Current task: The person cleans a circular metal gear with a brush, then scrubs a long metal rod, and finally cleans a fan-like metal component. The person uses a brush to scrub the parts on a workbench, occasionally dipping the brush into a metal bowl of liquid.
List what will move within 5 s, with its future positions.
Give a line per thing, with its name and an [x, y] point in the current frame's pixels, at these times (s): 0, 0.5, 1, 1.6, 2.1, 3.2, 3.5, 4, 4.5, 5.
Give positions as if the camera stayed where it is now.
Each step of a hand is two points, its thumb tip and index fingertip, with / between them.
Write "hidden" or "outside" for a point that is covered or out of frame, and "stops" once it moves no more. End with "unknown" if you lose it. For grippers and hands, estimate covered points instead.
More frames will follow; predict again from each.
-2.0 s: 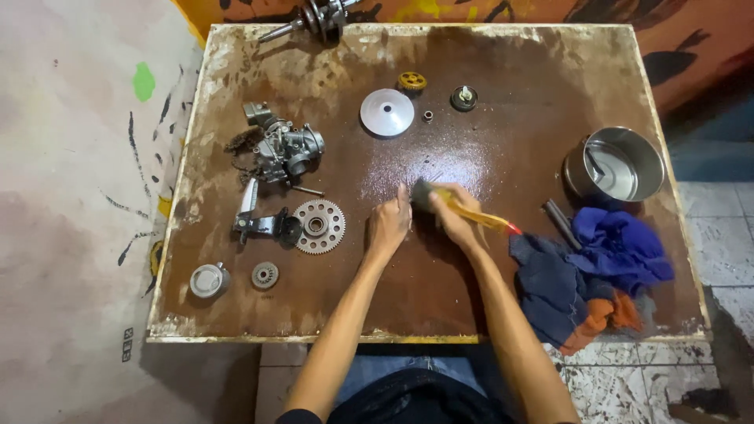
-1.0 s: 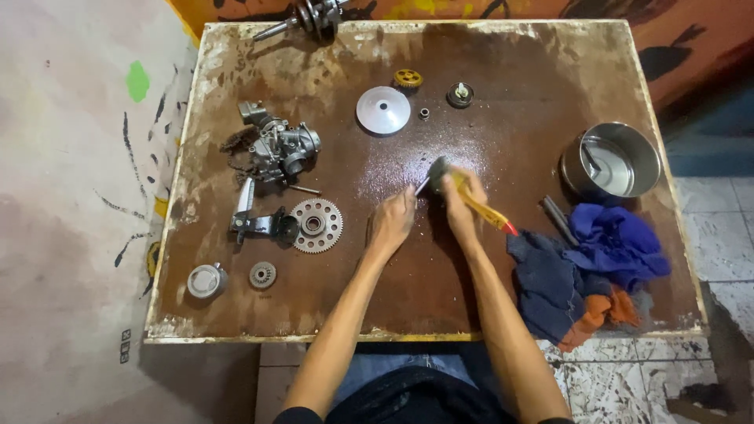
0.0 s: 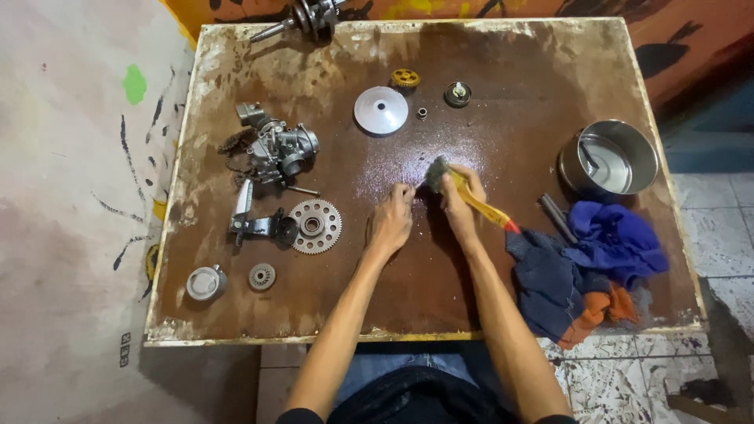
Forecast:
yellow paintbrush with red tip: [470, 198] [473, 197] [470, 197] [470, 195] [471, 197] [464, 199] [458, 203] [455, 206] [456, 206] [461, 203]
left hand: [408, 196]/[405, 192] [407, 199]/[406, 191] [408, 193]/[406, 188] [405, 189]/[407, 202] [402, 187]/[404, 217] [406, 191]/[408, 202] [407, 191]/[407, 197] [402, 199]/[404, 193] [405, 190]/[409, 199] [409, 188]/[408, 206]
right hand: [445, 177]/[449, 166] [451, 175]/[453, 167] [443, 179]/[444, 170] [449, 174]/[452, 164] [446, 177]/[447, 168] [431, 188]/[432, 176] [426, 194]/[425, 178] [425, 195]/[423, 178] [425, 193]/[423, 175] [430, 187]/[433, 176]

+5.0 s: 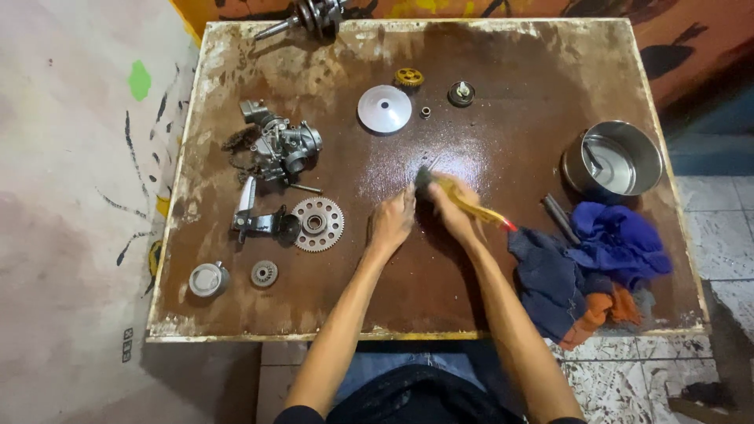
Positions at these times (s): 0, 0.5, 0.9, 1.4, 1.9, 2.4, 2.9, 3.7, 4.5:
left hand: [410, 187]/[410, 205] [408, 187]/[412, 214] [404, 188]/[408, 220] [407, 189]/[409, 215] [411, 194]/[409, 196] [408, 190]/[409, 190] [414, 190]/[411, 198] stops

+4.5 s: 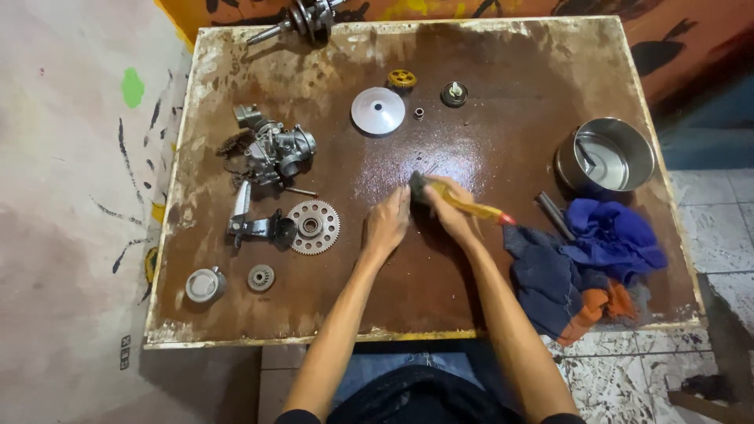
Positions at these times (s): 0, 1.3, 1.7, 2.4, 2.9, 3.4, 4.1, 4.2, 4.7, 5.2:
yellow paintbrush with red tip: [458, 204] [462, 200] [461, 201] [469, 196] [469, 195] [467, 196] [390, 175] [379, 168] [420, 129] [455, 140]
long thin metal rod: hidden hidden [412, 189] [420, 184] [421, 182] [422, 181] [376, 174] [370, 173] [335, 167] [335, 167]
silver finned pulley disc: [377, 111] [377, 111] [377, 111] [377, 111] [377, 111] [377, 111] [377, 111] [377, 111] [377, 111] [393, 127]
left hand: [408, 194]/[407, 201] [398, 185]/[402, 215] [399, 188]/[400, 218] [404, 191]/[401, 218] [408, 194]/[406, 205] [409, 195]/[408, 205] [349, 176]/[345, 182] [339, 175]/[333, 179] [370, 140]/[348, 107] [401, 147]/[381, 117]
right hand: [427, 192]/[427, 178] [429, 188]/[428, 179] [432, 184]/[433, 174] [442, 175]/[444, 161] [443, 173]/[444, 160] [443, 172]/[445, 159] [359, 166]/[360, 152] [348, 161]/[350, 147] [396, 110]/[401, 104] [433, 128]/[430, 125]

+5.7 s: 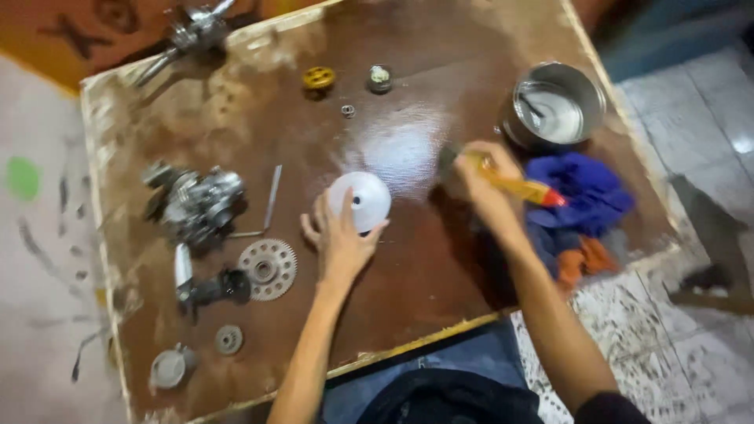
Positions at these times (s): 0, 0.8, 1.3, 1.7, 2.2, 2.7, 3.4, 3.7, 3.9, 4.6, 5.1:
yellow paintbrush with red tip: [501, 180] [481, 162] [413, 188] [432, 190] [463, 189] [418, 201] [414, 217] [420, 208] [405, 219] [412, 221] [414, 217]
silver finned pulley disc: [357, 201] [370, 199] [368, 198] [370, 199] [379, 196] [374, 208] [368, 215] [369, 213] [363, 215] [374, 209] [376, 214]
left hand: [387, 229]/[348, 190] [393, 224]/[350, 183] [390, 222]/[343, 182] [393, 227]/[363, 185] [393, 226]/[376, 181] [338, 194]/[371, 178] [336, 203]/[362, 177] [332, 206]/[358, 178] [328, 206]/[355, 176] [341, 198]/[370, 182] [345, 199]/[366, 176]
right hand: [461, 161]/[466, 152] [437, 167]/[439, 158] [380, 187]/[379, 176] [389, 192]/[387, 182] [425, 173]/[421, 163] [382, 186]/[377, 173] [375, 215]/[371, 204] [375, 206]/[376, 194] [373, 210]/[373, 198] [380, 202]/[379, 195] [379, 201]/[373, 190]

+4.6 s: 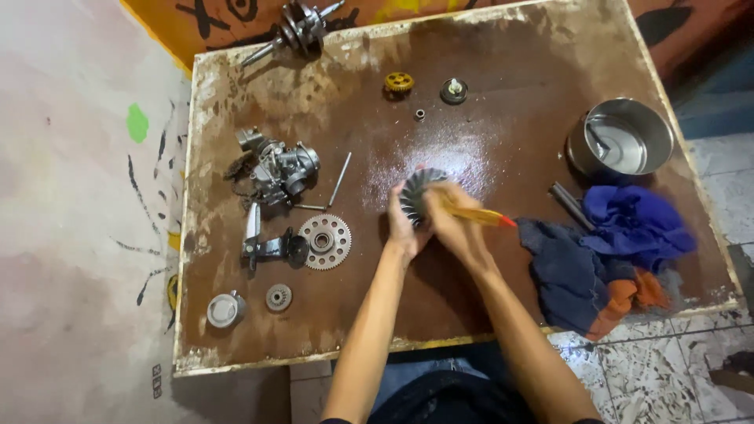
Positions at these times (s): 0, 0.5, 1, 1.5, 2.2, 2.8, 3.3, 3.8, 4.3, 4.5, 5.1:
yellow paintbrush with red tip: [464, 211] [466, 207] [466, 200] [464, 189] [460, 190] [454, 195] [446, 200] [456, 222] [481, 213] [497, 207] [490, 196]
left hand: [400, 182]/[428, 173] [404, 184]/[425, 168] [405, 178]/[433, 174] [403, 179]/[433, 175] [399, 185]/[436, 171] [400, 186]/[442, 184] [395, 182]/[442, 176] [388, 183]/[425, 165] [392, 186]/[422, 164] [387, 194]/[411, 167] [393, 198]/[409, 168]
right hand: [437, 188]/[437, 182] [436, 187]/[432, 177] [433, 192]/[431, 182] [428, 185]/[427, 172] [422, 194]/[418, 184] [424, 198]/[419, 188] [420, 204]/[416, 195] [419, 224]/[416, 214] [448, 193]/[450, 184] [460, 185]/[460, 178] [456, 178]/[455, 176]

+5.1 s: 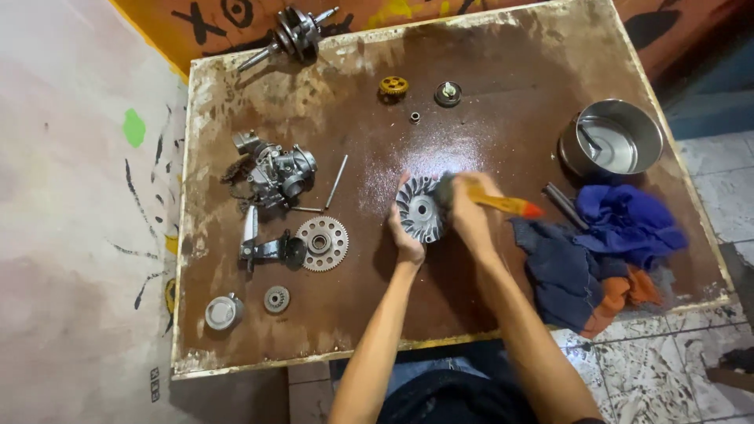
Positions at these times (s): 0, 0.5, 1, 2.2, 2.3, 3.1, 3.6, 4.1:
yellow paintbrush with red tip: [488, 200] [478, 200] [468, 208] [459, 199] [470, 188] [478, 173] [458, 180] [454, 180]
silver finned pulley disc: [422, 210] [417, 210] [413, 209] [429, 202] [431, 208] [429, 195] [419, 195] [422, 190]
left hand: [392, 203]/[408, 173] [391, 210]/[393, 173] [385, 204]/[390, 169] [391, 176]/[433, 171] [389, 181]/[434, 173] [404, 176]/[427, 184] [412, 180]/[396, 176] [412, 192]/[402, 167]
right hand: [454, 183]/[453, 181] [445, 187]/[444, 186] [442, 196]/[441, 192] [431, 189]/[429, 181] [433, 185]/[431, 179] [444, 182]/[444, 190] [438, 182]/[450, 203] [462, 185]/[462, 186]

